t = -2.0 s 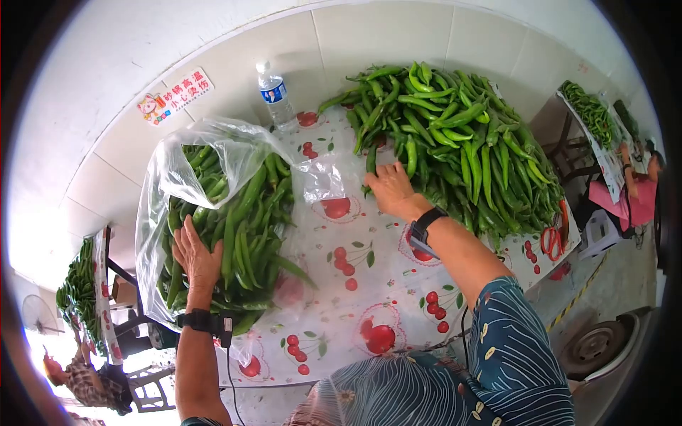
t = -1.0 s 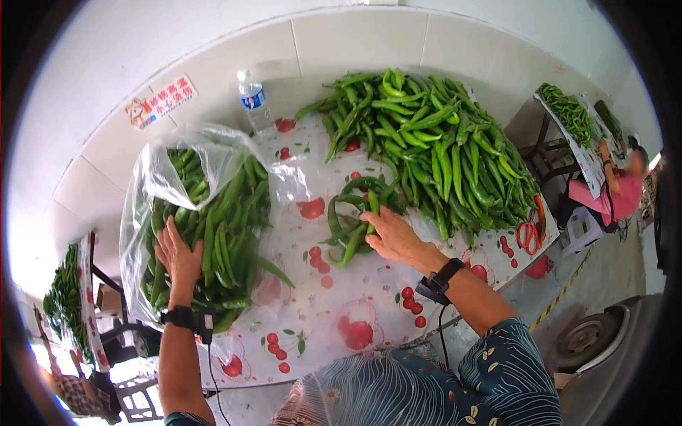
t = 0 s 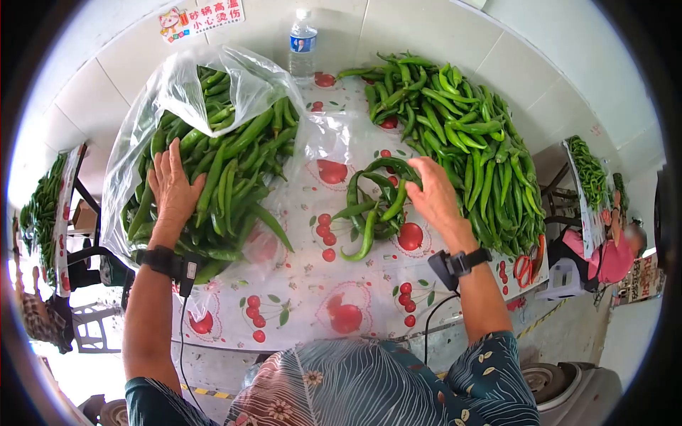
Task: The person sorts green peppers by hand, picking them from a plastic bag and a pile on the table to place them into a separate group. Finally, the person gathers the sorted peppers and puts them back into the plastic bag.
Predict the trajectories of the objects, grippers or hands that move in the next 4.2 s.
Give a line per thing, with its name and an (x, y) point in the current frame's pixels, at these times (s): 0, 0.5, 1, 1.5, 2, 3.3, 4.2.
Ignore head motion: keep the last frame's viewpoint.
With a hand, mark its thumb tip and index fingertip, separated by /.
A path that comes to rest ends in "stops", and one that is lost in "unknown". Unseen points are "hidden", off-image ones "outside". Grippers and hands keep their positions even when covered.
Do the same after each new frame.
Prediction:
clear plastic bag of green peppers: (211, 165) (211, 165) (211, 165) (211, 165) (199, 179) (197, 177) (190, 173)
bunch of dark green peppers: (382, 192) (371, 198) (358, 207) stops
short green pepper: hidden hidden hidden hidden hidden (278, 271) (194, 260)
right hand: (409, 181)/(411, 165) (401, 213)/(401, 192) (368, 204)/(364, 185) (291, 209)/(283, 185) (250, 164)/(243, 144) (282, 299)/(278, 280) (299, 163)/(313, 159)

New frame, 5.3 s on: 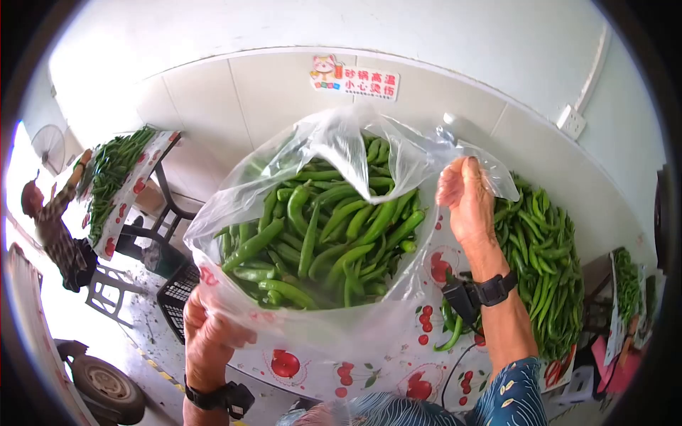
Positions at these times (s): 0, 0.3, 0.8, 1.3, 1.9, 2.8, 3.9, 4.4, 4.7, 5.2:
clear plastic bag of green peppers: (320, 226) (356, 237) (345, 258) (321, 236) (373, 222) (388, 191) (371, 211) (365, 205) (356, 224) (339, 241)
left hand: (216, 319)/(224, 283) (221, 335)/(219, 319) (322, 364)/(327, 347) (308, 336)/(316, 308) (355, 241)/(363, 206) (327, 137)/(332, 126) (350, 147)/(359, 143) (348, 134)/(353, 129) (371, 158)/(375, 146) (362, 272)/(374, 244)
right hand: (471, 157)/(450, 172) (515, 187)/(505, 185) (425, 270)/(423, 245) (375, 215)/(372, 213) (430, 69)/(421, 73) (417, 62)/(414, 57) (430, 71)/(424, 66) (430, 66)/(425, 60) (438, 95)/(430, 89) (551, 213)/(539, 202)

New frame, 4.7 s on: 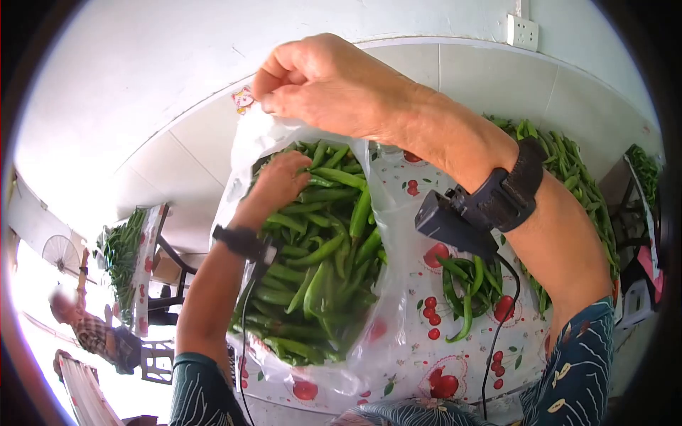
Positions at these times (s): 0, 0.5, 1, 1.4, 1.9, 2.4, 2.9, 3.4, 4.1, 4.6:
clear plastic bag of green peppers: (314, 245) (310, 265) stops
bunch of dark green peppers: (471, 283) (471, 283) (471, 283) (471, 283) (452, 311) (450, 325) (448, 320) (480, 300) (471, 303) (471, 303)
long curved light green pepper: (467, 321) (467, 321) (467, 321) (467, 321) (446, 347) (441, 365) (433, 365) (455, 340) stops
small handful of green peppers: hidden hidden hidden hidden hidden hidden hidden hidden (486, 280) (458, 273)
left hand: (305, 175)/(306, 160) (323, 295)/(328, 263) (339, 338)/(348, 299) outside/(435, 406) (431, 391)/(441, 361) (408, 361)/(399, 332) (445, 339)/(430, 307) (463, 319)/(450, 292) (446, 388)/(459, 364) (424, 416)/(438, 392)
right hand: (267, 107)/(265, 103) (471, 186)/(447, 175) (534, 326)/(529, 318) (496, 280)/(503, 254) (466, 317)/(470, 294) (484, 323)/(486, 300) (461, 340)/(459, 314) (499, 317)/(502, 290) (504, 292)/(499, 279) (466, 282)/(470, 273)

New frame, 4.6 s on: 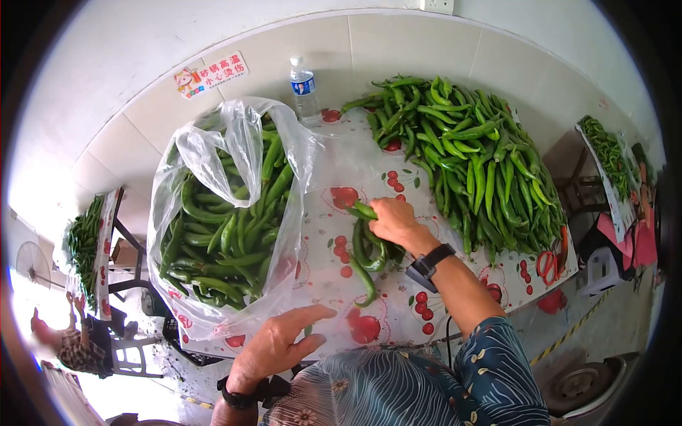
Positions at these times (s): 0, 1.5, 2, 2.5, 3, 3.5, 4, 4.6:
clear plastic bag of green peppers: (229, 213) (229, 213) (229, 213) (219, 204) (198, 207) (195, 200) (186, 195) (191, 199)
small handful of green peppers: (364, 211) (427, 214) (426, 214) (431, 228) (180, 270) hidden hidden hidden
left hand: (321, 341)/(330, 312) (207, 286)/(198, 259) (206, 220)/(210, 200) (186, 222)/(183, 194) (140, 199)/(124, 175) (150, 205)/(139, 181) (139, 177)/(128, 161) (147, 190)/(144, 170)
right hand: (374, 219)/(377, 211) (428, 229)/(427, 219) (428, 228)/(429, 217) (435, 248)/(431, 235) (190, 288)/(187, 264) (193, 113)/(192, 98) (201, 162)/(186, 155) (226, 155)/(202, 137)

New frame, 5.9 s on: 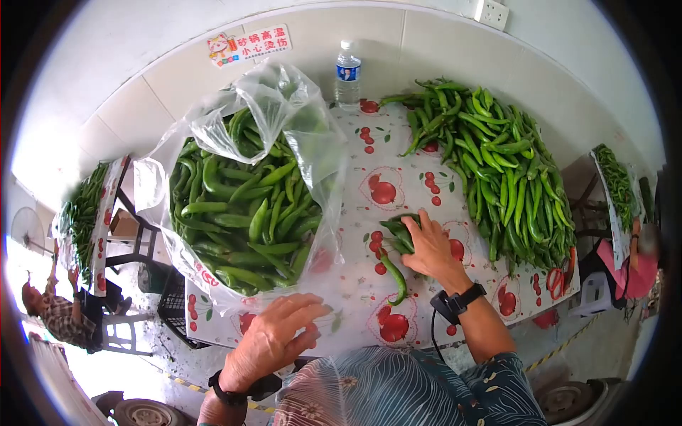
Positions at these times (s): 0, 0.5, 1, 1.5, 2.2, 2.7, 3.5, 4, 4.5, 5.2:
clear plastic bag of green peppers: (247, 192) (227, 204) (189, 219) (165, 208) (196, 196) (237, 204) (239, 194) (247, 191) (252, 169) (264, 178)
bunch of dark green peppers: (403, 234) (430, 221) (201, 223) (172, 231) hidden hidden hidden hidden hidden hidden
long curved light green pepper: (396, 279) (396, 279) (396, 279) (396, 279) (396, 279) (396, 279) (295, 157) hidden hidden hidden
left hand: (314, 337)/(323, 310) (235, 327)/(232, 306) (184, 331)/(176, 325) (183, 328)/(168, 323) (189, 323)/(170, 322) (192, 335)/(191, 334) (203, 343)/(206, 340) (233, 327)/(238, 317) (306, 213)/(312, 199) (288, 131)/(284, 98)
right hand: (410, 258)/(409, 218) (432, 232)/(425, 193) (231, 233)/(180, 201) (204, 238)/(183, 237) (194, 252)/(181, 226) (395, 253)/(400, 234) (285, 212)/(302, 160) (289, 184)/(291, 184) (361, 135)/(353, 136) (399, 152)/(387, 152)

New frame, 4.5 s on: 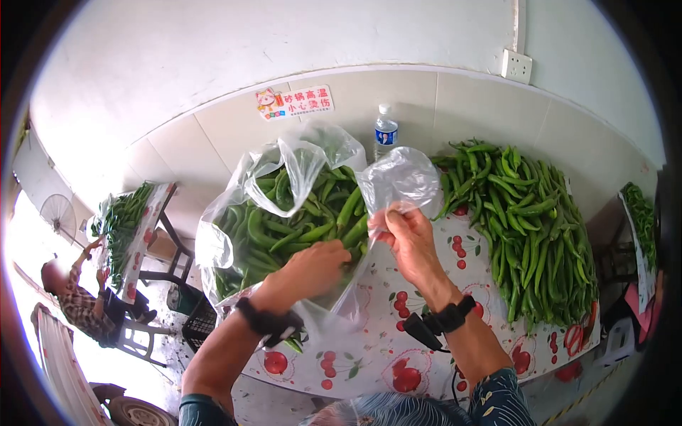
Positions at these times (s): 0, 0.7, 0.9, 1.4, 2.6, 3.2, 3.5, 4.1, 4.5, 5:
clear plastic bag of green peppers: (293, 224) (305, 231) (298, 232) stops
handful of green peppers: hidden hidden (452, 178) (449, 193) (431, 319) stops
thick light green pepper: hidden hidden hidden hidden (427, 190) (414, 264) stops
slender green pepper: (431, 161) (431, 161) (431, 161) (431, 161) (431, 161) (431, 161) (431, 161) (421, 214) (440, 257) (457, 292)
left hand: (337, 273)/(343, 260) (328, 192)/(325, 160) (329, 189)/(321, 163) (329, 194)/(317, 165) (328, 195)/(315, 170) (329, 191)/(316, 175) (330, 193)/(320, 165) (321, 195)/(315, 164) (319, 192)/(323, 160) (329, 242)/(337, 225)
right hand: (388, 212)/(382, 211) (422, 226)/(412, 225) (424, 243)/(418, 237) (450, 202)/(446, 192) (440, 208)/(444, 191) (444, 226)/(445, 215) (430, 171)/(423, 162) (421, 217)/(424, 214) (442, 243)/(442, 238) (467, 309)/(472, 291)

